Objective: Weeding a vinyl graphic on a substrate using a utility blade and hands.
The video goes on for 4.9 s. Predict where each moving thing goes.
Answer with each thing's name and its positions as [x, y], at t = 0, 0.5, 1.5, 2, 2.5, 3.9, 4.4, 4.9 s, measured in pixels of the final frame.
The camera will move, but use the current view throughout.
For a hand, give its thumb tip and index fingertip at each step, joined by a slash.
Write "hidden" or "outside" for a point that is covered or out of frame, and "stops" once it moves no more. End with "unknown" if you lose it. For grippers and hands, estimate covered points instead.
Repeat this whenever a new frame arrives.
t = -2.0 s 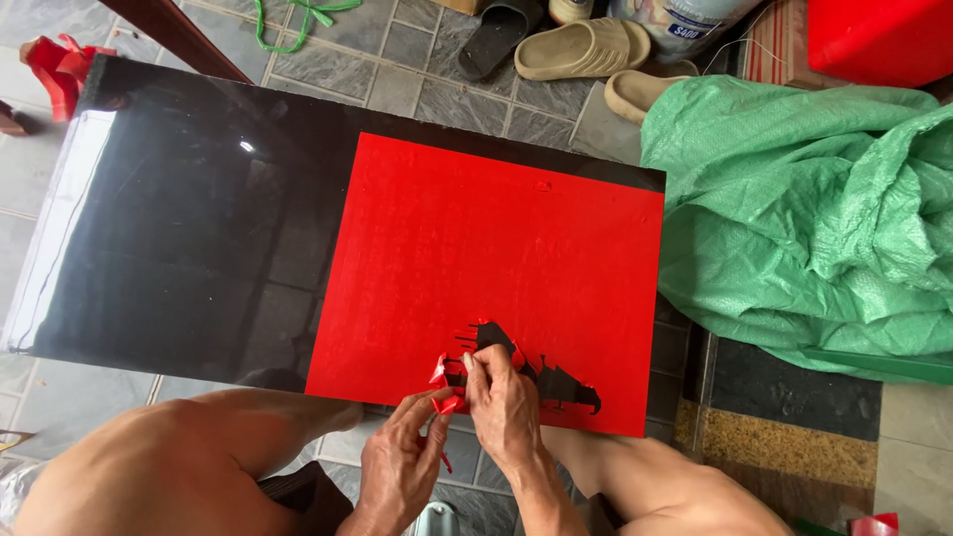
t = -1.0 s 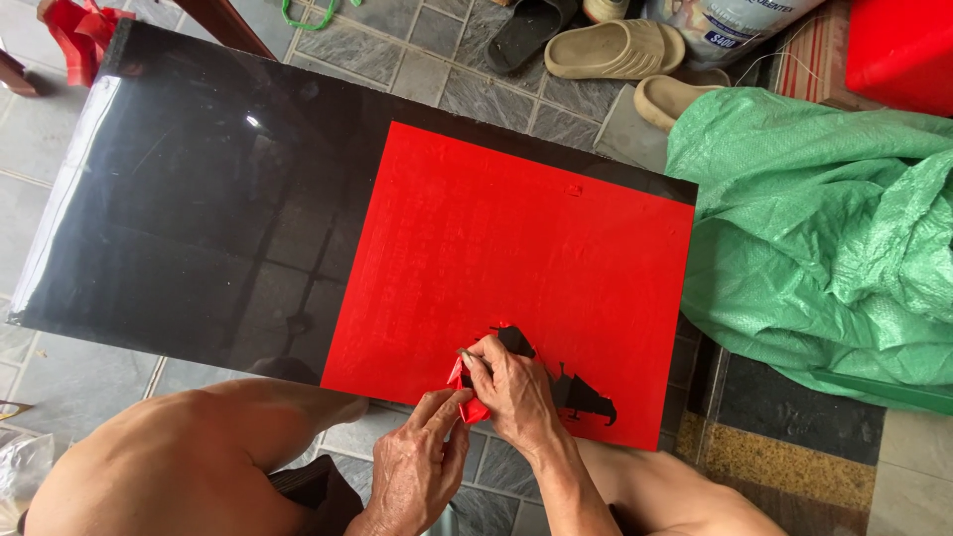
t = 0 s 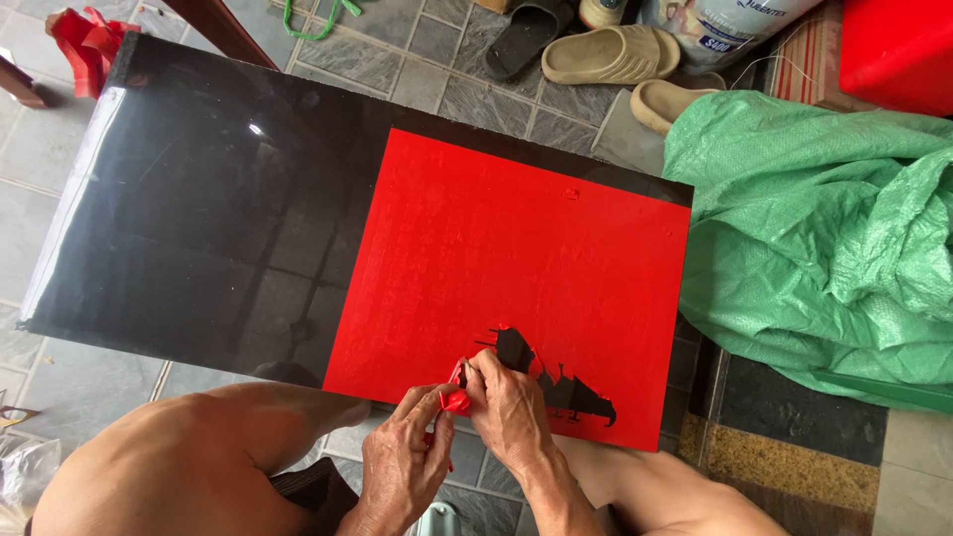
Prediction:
small utility blade: [466, 366] [495, 353] [457, 375] [453, 373] [452, 368] [444, 361] [450, 357] [447, 354]
crumpled red vinyl strip: [454, 399] [415, 386] [455, 320] [453, 326] [431, 371] [478, 338] stops
left hand: [449, 412]/[452, 384] [424, 390]/[432, 389] [453, 308]/[442, 340] [451, 318]/[436, 345] [426, 378]/[423, 400] [403, 405]/[392, 344] [394, 422]/[399, 365] [402, 416]/[408, 363]
right hand: [468, 367]/[475, 374] [496, 359]/[493, 360] [457, 380]/[461, 377] [458, 373]/[460, 386] [452, 377]/[448, 371] [449, 361]/[467, 390] [452, 364]/[460, 389] [450, 358]/[448, 372]

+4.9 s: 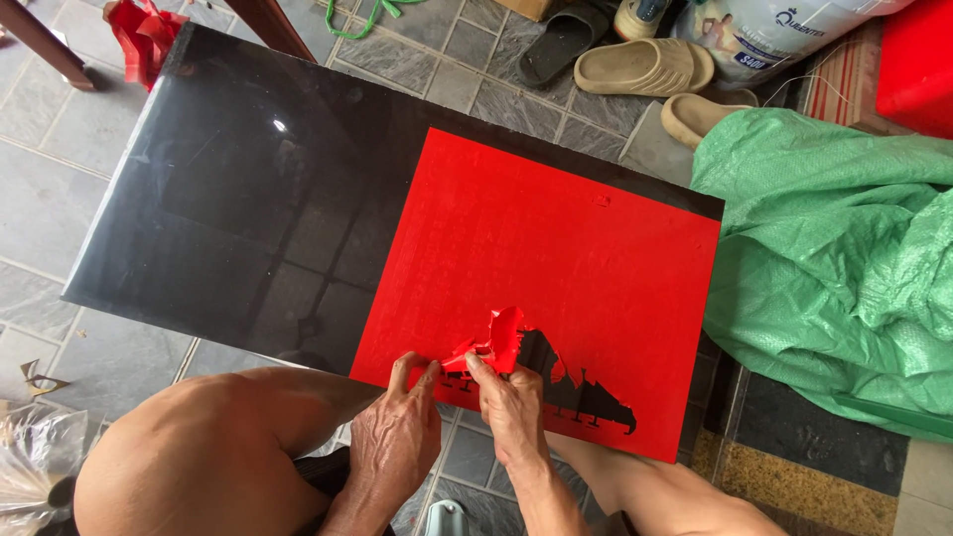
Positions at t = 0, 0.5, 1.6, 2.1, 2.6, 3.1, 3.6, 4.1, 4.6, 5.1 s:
small utility blade: [471, 353] [465, 345] [478, 384] [484, 385] [498, 343] [457, 383] [468, 413] [519, 371] [471, 336] [462, 340]
crumpled red vinyl strip: [503, 338] [498, 323] [458, 361] [455, 373] [451, 346] [442, 394] [449, 406] [447, 364] [451, 357] [449, 354]
left hand: [423, 411]/[431, 360] [430, 363]/[429, 356] [461, 377]/[464, 340] [461, 383]/[462, 349] [452, 380]/[451, 369] [437, 372]/[443, 374] [434, 375]/[461, 367] [454, 366]/[437, 335] [455, 376]/[451, 364] [456, 374]/[449, 376]
right hand: [474, 357]/[470, 371] [472, 345]/[483, 374] [467, 382]/[465, 384] [476, 399]/[490, 362] [499, 349]/[492, 335] [460, 390]/[448, 384] [476, 415]/[457, 409] [522, 373]/[516, 370] [479, 341]/[487, 342] [471, 341]/[478, 344]

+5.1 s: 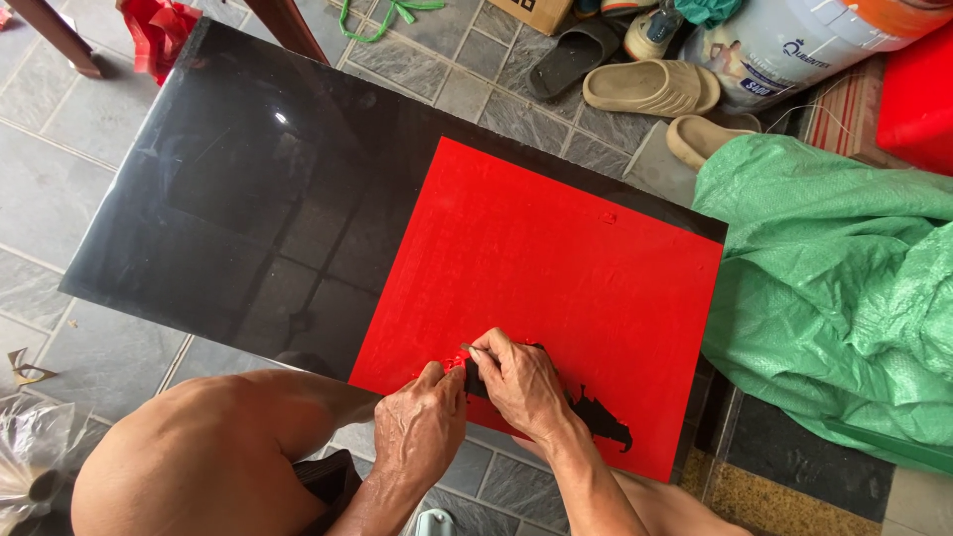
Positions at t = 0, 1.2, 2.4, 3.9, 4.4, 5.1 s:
small utility blade: [466, 348] [469, 346] [488, 366] [448, 337] [453, 344] [470, 341]
crumpled red vinyl strip: [453, 362] [452, 363] [426, 374] [425, 376] [426, 375] [416, 376]
left hand: [458, 382]/[451, 384] [458, 381]/[452, 380] [419, 365]/[411, 376] [418, 388]/[418, 383] [414, 383]/[414, 380] [405, 381]/[407, 382]
right hand: [475, 349]/[482, 353] [476, 350]/[483, 358] [493, 372]/[491, 376] [453, 340]/[453, 346] [456, 345]/[460, 350] [474, 348]/[471, 354]

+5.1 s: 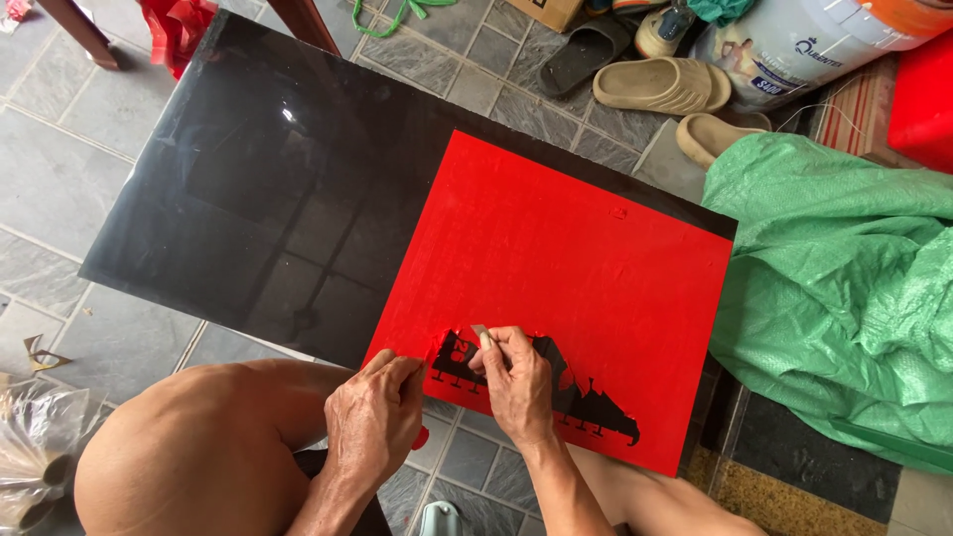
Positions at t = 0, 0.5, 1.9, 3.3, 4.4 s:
small utility blade: [479, 332] [484, 328] [477, 330] [445, 320] [448, 339]
crumpled red vinyl strip: [426, 366] [413, 367] [421, 354] [425, 355] [377, 374]
left hand: [416, 370]/[416, 372] [404, 368]/[406, 368] [415, 378]/[412, 377] [421, 402]/[423, 396] [363, 354]/[362, 351]
right hand: [484, 339]/[480, 345] [488, 336]/[485, 343] [483, 334]/[479, 337] [451, 325]/[455, 330] [454, 342]/[454, 347]

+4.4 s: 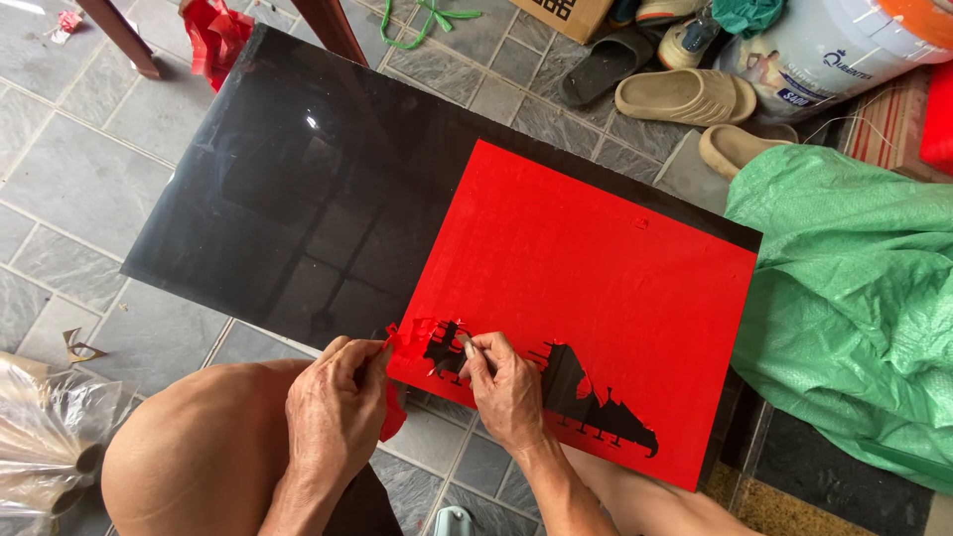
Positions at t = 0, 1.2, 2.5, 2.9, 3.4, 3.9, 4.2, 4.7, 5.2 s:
small utility blade: [465, 341] [490, 360] [493, 367] [468, 381] [428, 399] [476, 376] [488, 345] [461, 341] [456, 338]
crumpled red vinyl strip: [395, 372] [467, 374] [466, 378] [451, 377] [424, 379] [422, 385] stops
left hand: [382, 352]/[381, 349] [502, 483]/[479, 405] [426, 399]/[447, 333] [415, 395]/[445, 339] [445, 339]/[431, 357] [424, 343]/[423, 355] stops
right hand: [471, 344]/[470, 349] [487, 369]/[488, 386] [496, 371]/[496, 392] [470, 384]/[473, 395] [425, 400]/[426, 404] [474, 385]/[476, 367] [496, 353]/[495, 357] [463, 343]/[463, 356] [457, 341]/[460, 354]

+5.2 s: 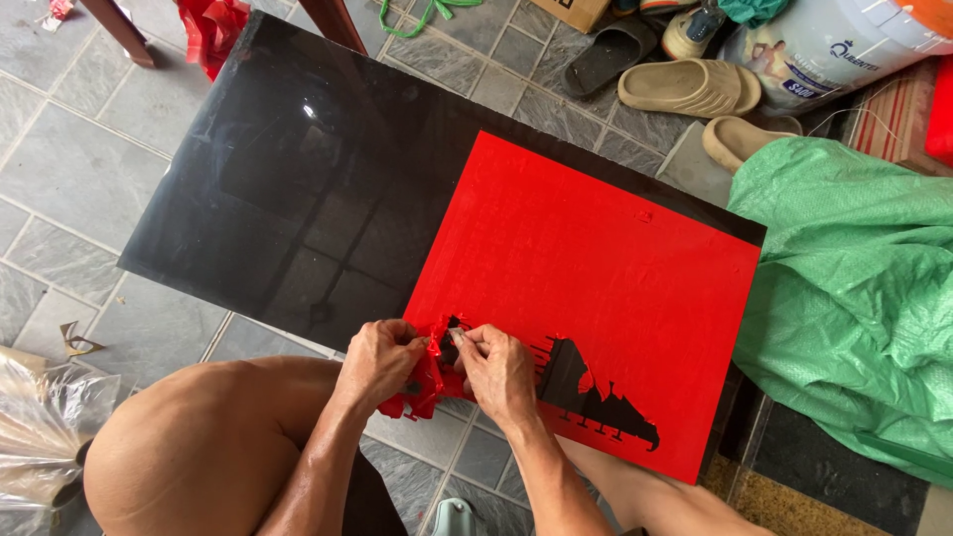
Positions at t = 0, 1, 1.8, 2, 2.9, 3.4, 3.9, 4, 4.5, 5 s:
small utility blade: [456, 333] [451, 366] [518, 343] [520, 344] [515, 341] [515, 340] [514, 339] [513, 340] [511, 344] [496, 340]
crumpled red vinyl strip: [420, 384] [400, 386] [384, 368] [384, 363] [396, 307] [379, 306] [365, 307] [363, 307] [364, 274] [358, 251]
left hand: [422, 335]/[421, 349] [412, 317]/[414, 340] [412, 325]/[402, 332] [405, 317]/[398, 330] [400, 269]/[401, 283] [401, 275]/[392, 288] [388, 271]/[381, 288] [381, 267]/[375, 285] [378, 239]/[372, 246] [376, 204]/[400, 187]
right hand: [457, 336]/[459, 349] [458, 373]/[444, 381] [522, 349]/[508, 353] [522, 350]/[509, 357] [519, 350]/[504, 353] [519, 349]/[504, 353] [517, 350]/[502, 353] [517, 349]/[502, 353] [516, 351]/[502, 353] [498, 354]/[491, 345]

